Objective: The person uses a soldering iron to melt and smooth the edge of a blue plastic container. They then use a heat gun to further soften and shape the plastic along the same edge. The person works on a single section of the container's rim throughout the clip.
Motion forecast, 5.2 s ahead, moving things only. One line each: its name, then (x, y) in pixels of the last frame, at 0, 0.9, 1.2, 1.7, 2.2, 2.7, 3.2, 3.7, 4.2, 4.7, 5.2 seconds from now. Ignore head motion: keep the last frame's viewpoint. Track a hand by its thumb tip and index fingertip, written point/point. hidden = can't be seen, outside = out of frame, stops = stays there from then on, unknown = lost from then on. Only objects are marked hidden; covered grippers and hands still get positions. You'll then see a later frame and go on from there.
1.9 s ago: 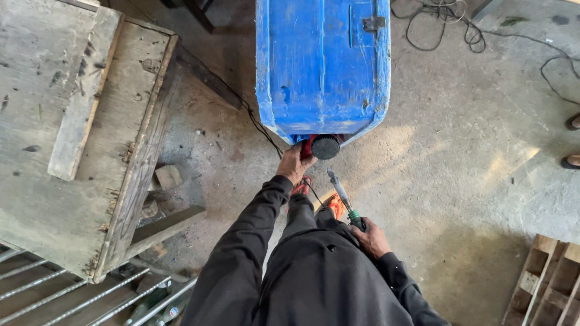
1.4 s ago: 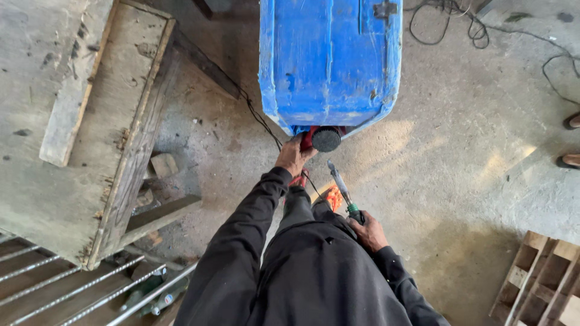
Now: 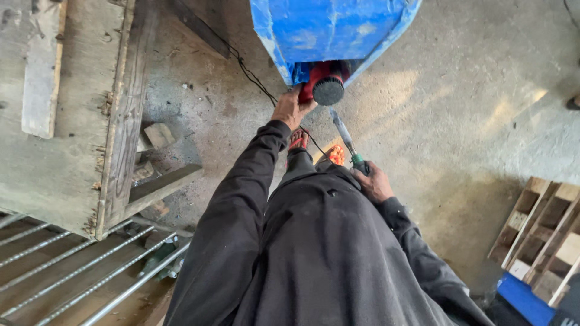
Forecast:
left hand: (316, 102)/(305, 89) (316, 100)/(306, 87) (316, 100)/(306, 87) (317, 100)/(306, 87) (316, 102)/(306, 89) (318, 102)/(305, 92) (318, 103)/(307, 91) (320, 96)/(312, 91) (323, 77)/(320, 80) (318, 58)/(323, 61) (308, 61)/(312, 60)

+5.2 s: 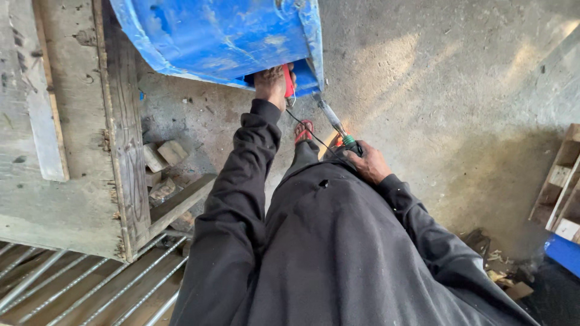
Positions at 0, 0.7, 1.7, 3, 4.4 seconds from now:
left hand: (280, 59)/(284, 57) (269, 48)/(284, 50) (277, 55)/(283, 57) (277, 57)/(282, 57) (277, 64)/(283, 67)

